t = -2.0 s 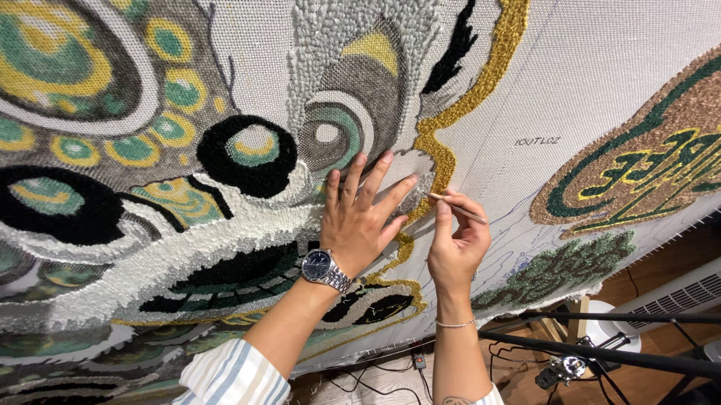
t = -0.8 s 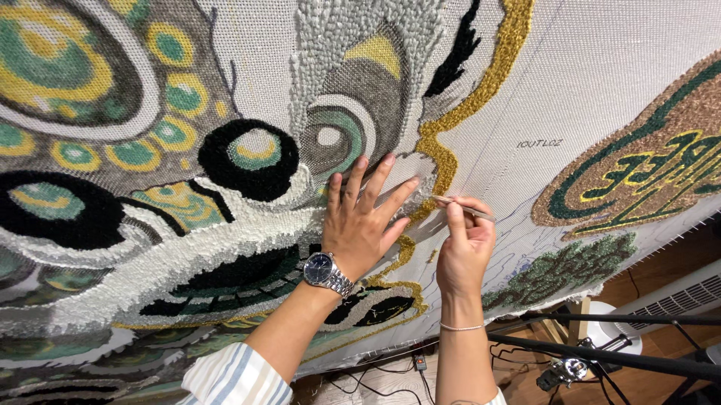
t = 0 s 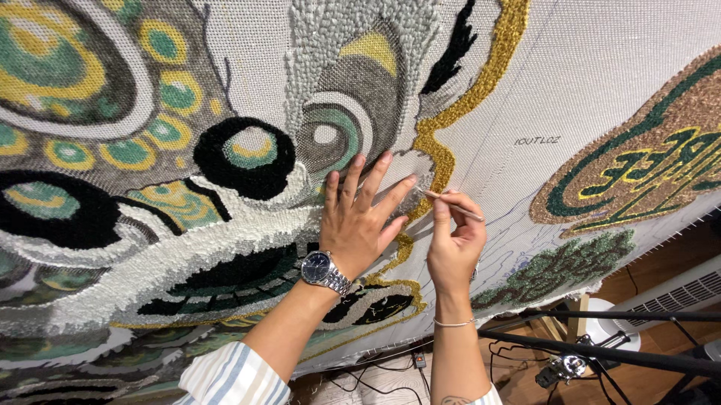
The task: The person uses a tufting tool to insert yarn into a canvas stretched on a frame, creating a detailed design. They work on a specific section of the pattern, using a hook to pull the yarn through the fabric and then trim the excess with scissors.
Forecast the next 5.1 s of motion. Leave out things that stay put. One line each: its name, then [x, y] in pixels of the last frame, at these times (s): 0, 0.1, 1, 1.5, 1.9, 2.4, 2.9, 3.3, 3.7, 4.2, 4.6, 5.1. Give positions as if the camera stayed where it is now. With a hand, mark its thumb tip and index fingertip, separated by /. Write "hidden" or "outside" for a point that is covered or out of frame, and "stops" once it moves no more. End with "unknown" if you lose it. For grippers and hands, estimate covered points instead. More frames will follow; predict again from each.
slim metal tweezers: [453, 205] [465, 205] [450, 208] [467, 213] [448, 208] [463, 211] [456, 212] [451, 209] [466, 209] [455, 210] [451, 209] [473, 213]
right hand: [438, 204]/[444, 198] [456, 203]/[458, 197] [432, 204]/[437, 200] [459, 215]/[464, 208] [433, 205]/[436, 197] [451, 212]/[457, 205] [439, 210]/[445, 202] [434, 206]/[438, 199] [453, 207]/[460, 201] [437, 209]/[443, 201] [433, 209]/[438, 203] [460, 212]/[466, 204]

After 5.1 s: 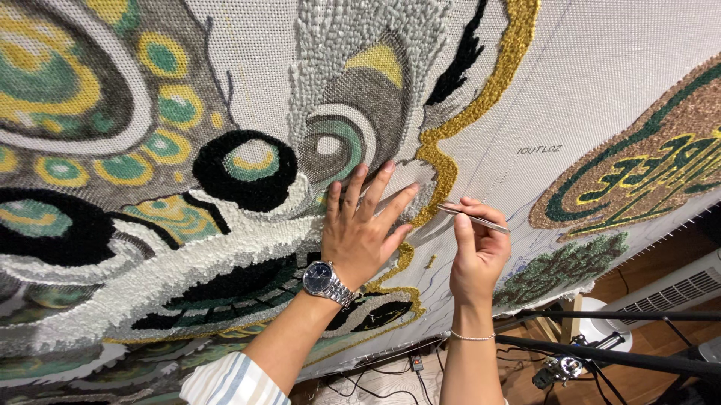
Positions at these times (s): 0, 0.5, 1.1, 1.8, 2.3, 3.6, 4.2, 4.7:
slim metal tweezers: [474, 219] [463, 213] [462, 213] [454, 210] [477, 217] [455, 212] [459, 212] [470, 209]
right hand: [461, 218]/[467, 210] [446, 210]/[454, 200] [443, 210]/[450, 201] [436, 206]/[439, 197] [466, 216]/[472, 206] [434, 208]/[438, 200] [440, 209]/[445, 201] [454, 206]/[461, 200]

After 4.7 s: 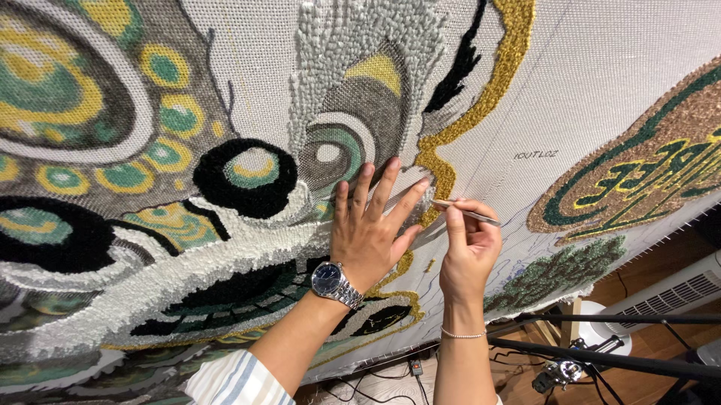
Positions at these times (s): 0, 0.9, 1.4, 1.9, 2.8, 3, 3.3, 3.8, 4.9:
slim metal tweezers: [467, 213] [462, 216] [462, 215] [466, 215] [472, 215] [474, 216] [467, 216] [466, 216] [445, 206]
left hand: [418, 228]/[426, 185] [417, 226]/[426, 184] [418, 226]/[426, 184] [418, 228]/[426, 186] [417, 229]/[426, 186] [417, 230]/[426, 187] [417, 230]/[425, 187] [417, 234]/[425, 191] [405, 237]/[398, 240]
right hand: [452, 210]/[459, 204] [444, 211]/[450, 203] [443, 209]/[449, 202] [447, 209]/[454, 201] [455, 211]/[461, 206] [461, 210]/[468, 205] [452, 213]/[459, 207] [453, 214]/[459, 207] [430, 227]/[432, 206]

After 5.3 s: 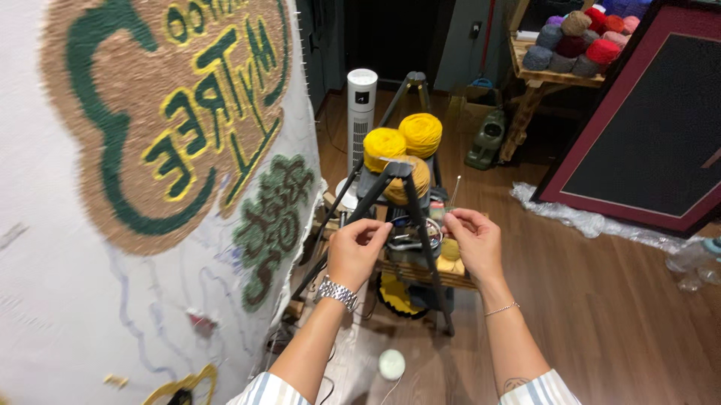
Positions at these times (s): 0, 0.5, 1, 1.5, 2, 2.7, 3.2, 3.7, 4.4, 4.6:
small silver scissors: [390, 161] [390, 161] [390, 161] [390, 161] [445, 214] [453, 259] [449, 253] [461, 246] [405, 273] [411, 294]
left hand: [388, 226]/[383, 227] [340, 219]/[340, 223] [307, 260]/[308, 266] [327, 255]/[328, 253] [330, 262]/[332, 262] [385, 239]/[393, 231] [382, 251]/[386, 245] [343, 259]/[330, 253] [342, 264]/[325, 245] [357, 266]/[340, 247]
right hand: [449, 218]/[448, 213] [436, 225]/[435, 222] [427, 263]/[428, 261] [409, 203]/[415, 189] [452, 220]/[454, 214] [463, 236]/[454, 226] [417, 235]/[403, 233] [426, 220]/[419, 220] [377, 255]/[382, 259] [398, 273]/[391, 274]

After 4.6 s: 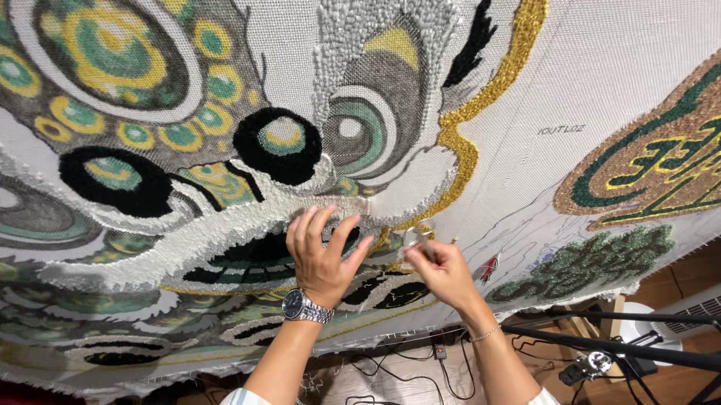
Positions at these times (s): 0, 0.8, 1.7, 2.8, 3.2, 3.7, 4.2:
small silver scissors: [413, 244] [438, 269] [410, 272] [398, 277] [394, 276] [390, 276] [386, 279]
left hand: [371, 239]/[355, 218] [386, 225]/[382, 190] [387, 222]/[391, 193] stops
right hand: [410, 251]/[404, 252] [428, 233]/[426, 222] [404, 222]/[404, 212] [409, 224]/[409, 216] [408, 222]/[408, 213] [409, 223]/[410, 215] [414, 223]/[414, 216]

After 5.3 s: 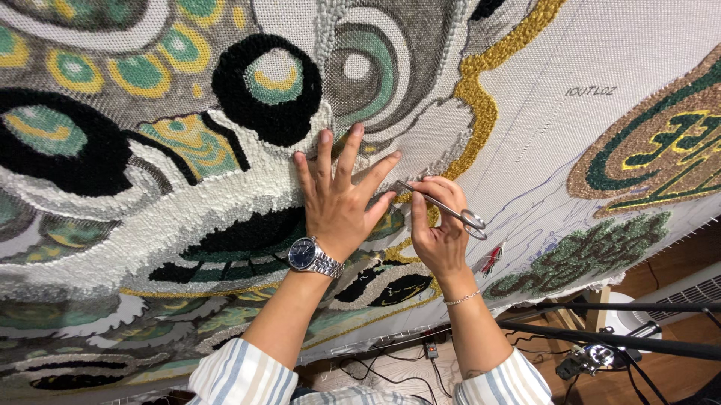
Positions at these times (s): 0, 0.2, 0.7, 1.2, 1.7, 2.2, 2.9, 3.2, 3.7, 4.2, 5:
small silver scissors: [444, 208] [450, 214] [439, 210] [437, 207] [445, 209] [443, 212] [441, 211] [437, 213] [446, 213] [467, 219] [466, 210]
right hand: [416, 195]/[415, 185] [418, 200]/[415, 191] [409, 196]/[409, 188] [407, 195]/[406, 187] [413, 195]/[412, 189] [410, 198]/[407, 192] [410, 198]/[407, 193] [405, 198]/[405, 189] [411, 198]/[408, 193] [433, 201]/[429, 196] [430, 191]/[429, 184]

